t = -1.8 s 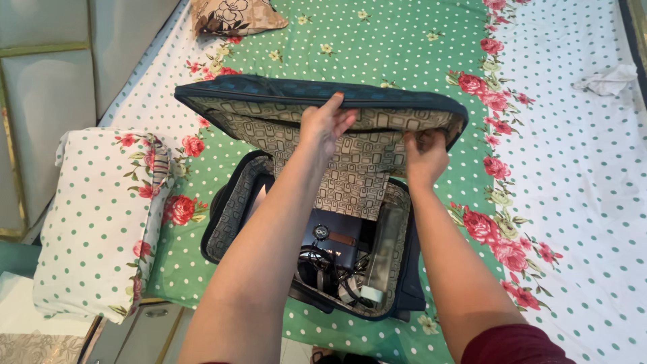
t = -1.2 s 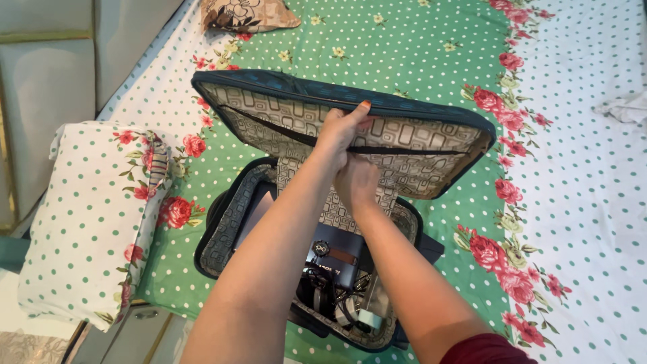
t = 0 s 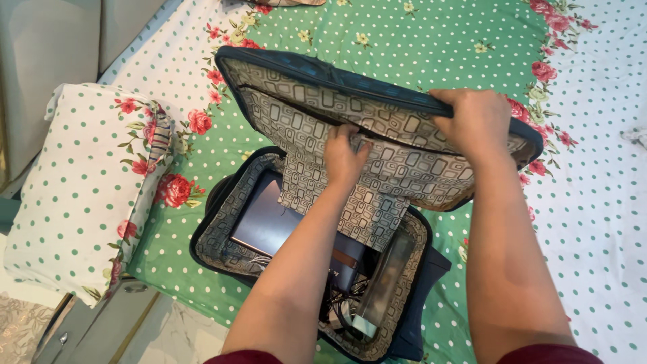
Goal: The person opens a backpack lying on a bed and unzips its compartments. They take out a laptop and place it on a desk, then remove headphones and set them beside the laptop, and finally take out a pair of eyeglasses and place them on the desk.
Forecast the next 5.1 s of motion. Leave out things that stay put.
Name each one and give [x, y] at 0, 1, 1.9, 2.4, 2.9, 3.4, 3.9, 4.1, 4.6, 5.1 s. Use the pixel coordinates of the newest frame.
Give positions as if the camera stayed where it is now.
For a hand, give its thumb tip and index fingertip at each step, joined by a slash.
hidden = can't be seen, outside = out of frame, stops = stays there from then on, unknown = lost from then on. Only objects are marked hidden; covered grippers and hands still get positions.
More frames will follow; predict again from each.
blue patterned suitcase: [344, 197] [346, 190] [348, 195] [346, 197] [343, 203] [342, 204] [339, 207] [339, 206] [336, 213] [337, 208]
wristwatch with brown strap: [340, 258] [340, 258] [340, 258] [340, 258] [340, 258] [340, 258] [340, 258] [340, 258] [340, 258] [327, 247]
left hand: [369, 145]/[355, 131] [356, 130]/[353, 127] [366, 138]/[366, 133] [328, 129]/[327, 125] [248, 108]/[244, 105] [234, 108]/[228, 114] [232, 117]/[229, 119] [234, 132]/[235, 133] [296, 226]/[297, 223] [326, 258]/[332, 239]
right hand: [437, 122]/[435, 93] [454, 124]/[454, 99] [450, 116]/[453, 96] [451, 127]/[454, 107] [451, 163]/[449, 135] [456, 164]/[454, 134] [443, 171]/[440, 141] [444, 172]/[441, 146] [437, 187]/[433, 159] [439, 183]/[435, 156]

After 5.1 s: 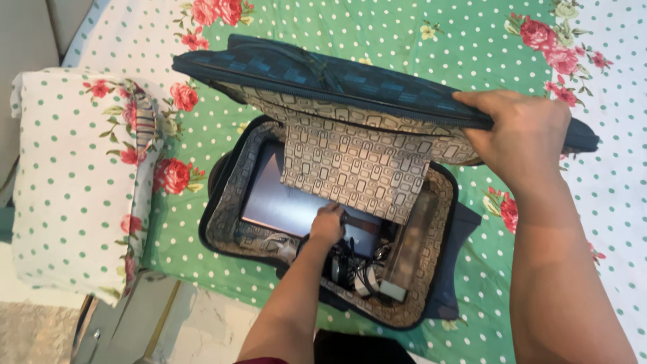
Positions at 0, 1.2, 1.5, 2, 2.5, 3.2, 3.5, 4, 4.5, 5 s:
wristwatch with brown strap: [345, 216] [270, 148] [232, 83] [292, 98] [352, 114] [359, 118] hidden hidden hidden hidden
left hand: [342, 224]/[346, 204] [268, 138]/[257, 133] [246, 74]/[234, 72] [353, 126]/[348, 130] [350, 89]/[349, 84] [349, 103]/[353, 99] [334, 101]/[337, 82] [364, 125]/[364, 117] [436, 129]/[426, 112] [433, 132]/[431, 125]
right hand: [467, 131]/[462, 100] [467, 128]/[462, 97] [470, 115]/[467, 85] [470, 93]/[469, 68] [467, 93]/[461, 66] [452, 102]/[447, 69] [444, 116]/[439, 84] [443, 119]/[438, 87] stops

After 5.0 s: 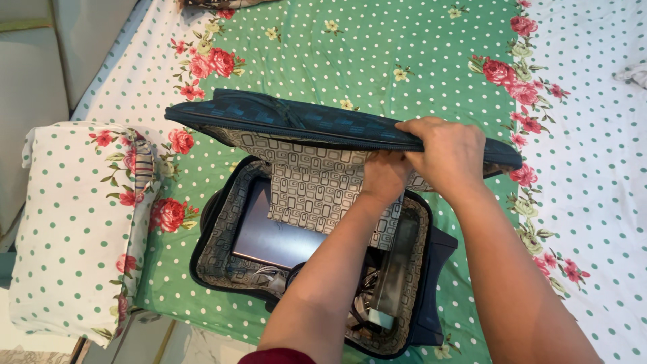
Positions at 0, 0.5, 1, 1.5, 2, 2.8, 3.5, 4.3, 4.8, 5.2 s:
blue patterned suitcase: [329, 210] [329, 208] [329, 206] [333, 208] [327, 220] [320, 230] [315, 242] [330, 238] [328, 240] [324, 240]
left hand: [409, 162]/[407, 156] [413, 147]/[413, 141] [395, 153]/[391, 146] [301, 148]/[297, 145] [245, 138]/[238, 135] [210, 161]/[198, 158] [224, 214]/[248, 203] [274, 266]/[277, 268] [272, 275]/[279, 278] [266, 268]/[264, 274]
right hand: [408, 148]/[401, 127] [410, 150]/[402, 127] [410, 148]/[405, 128] [415, 154]/[407, 128] [412, 174]/[403, 148] [395, 228]/[386, 197] [391, 237]/[386, 204] [422, 318]/[430, 275] [414, 331]/[410, 294] [403, 336]/[401, 302]

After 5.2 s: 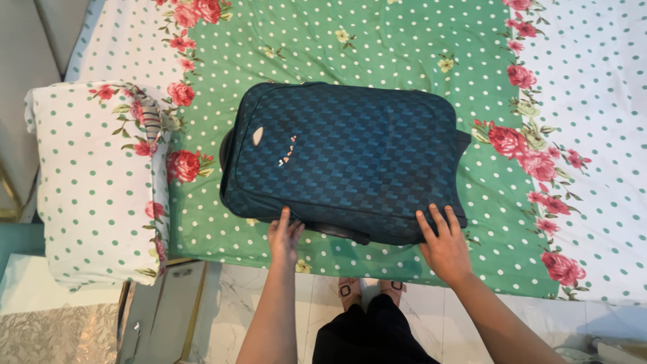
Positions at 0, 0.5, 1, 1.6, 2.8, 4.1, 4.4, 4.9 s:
left hand: [287, 205]/[284, 214] [351, 200]/[329, 171] [386, 206]/[370, 175] [383, 207]/[366, 177] [445, 244]/[444, 192] [422, 240]/[427, 192] [420, 240]/[426, 193] [420, 234]/[424, 189]
right hand: [422, 246]/[418, 214] [454, 133]/[453, 127] [398, 105]/[402, 109] [405, 106]/[407, 104] [431, 109]/[419, 109] [448, 140]/[438, 133] [448, 150]/[438, 142] [439, 199]/[431, 194]

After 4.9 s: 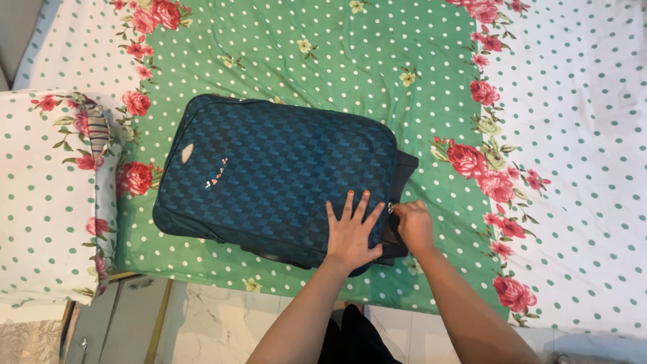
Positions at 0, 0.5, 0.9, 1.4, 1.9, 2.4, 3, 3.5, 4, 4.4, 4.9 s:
blue patterned suitcase: [277, 182] [278, 178] [279, 176] stops
left hand: [378, 249]/[381, 203] [364, 264]/[367, 222] [356, 261]/[363, 223] [333, 248]/[363, 223] [329, 242]/[361, 221] [336, 248]/[358, 229] [338, 248]/[359, 230] [335, 251]/[362, 233] [335, 251]/[358, 234] [358, 262]/[354, 267] [357, 264]/[353, 267]
right hand: [401, 213]/[394, 208] [390, 235]/[383, 228] [390, 248]/[383, 239] [389, 253]/[381, 246] [387, 262]/[379, 253] [404, 253]/[391, 244] [385, 253]/[387, 254] [391, 261]/[384, 256] [352, 276]/[355, 270] [352, 269]/[356, 271] [357, 252]/[365, 263]

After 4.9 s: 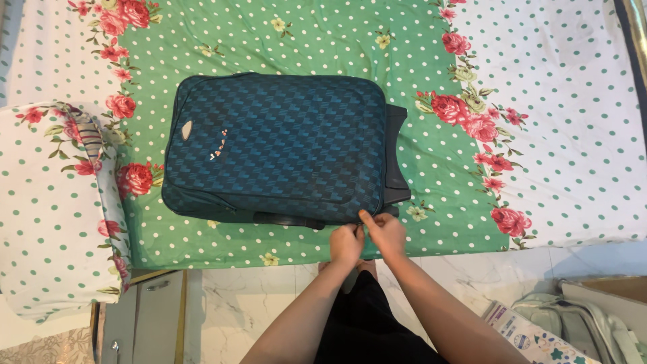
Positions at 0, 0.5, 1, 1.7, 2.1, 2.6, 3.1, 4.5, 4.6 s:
blue patterned suitcase: [276, 150] [279, 148] [277, 147] [276, 147] [277, 144] [278, 144] [285, 144] [277, 136] [274, 138]
left hand: [364, 226]/[360, 230] [358, 222]/[354, 226] [357, 215]/[353, 219] [354, 226]/[352, 225] [353, 220]/[351, 223] [354, 226]/[351, 230] [373, 224]/[374, 226] [367, 210]/[365, 218] [355, 217]/[351, 225]
right hand: [362, 213]/[371, 223] [353, 203]/[371, 208] [350, 201]/[385, 186] [347, 219]/[342, 184] [358, 208]/[341, 182] [365, 206]/[354, 184] [369, 202]/[355, 179] [372, 173]/[382, 177] [370, 182]/[379, 187]

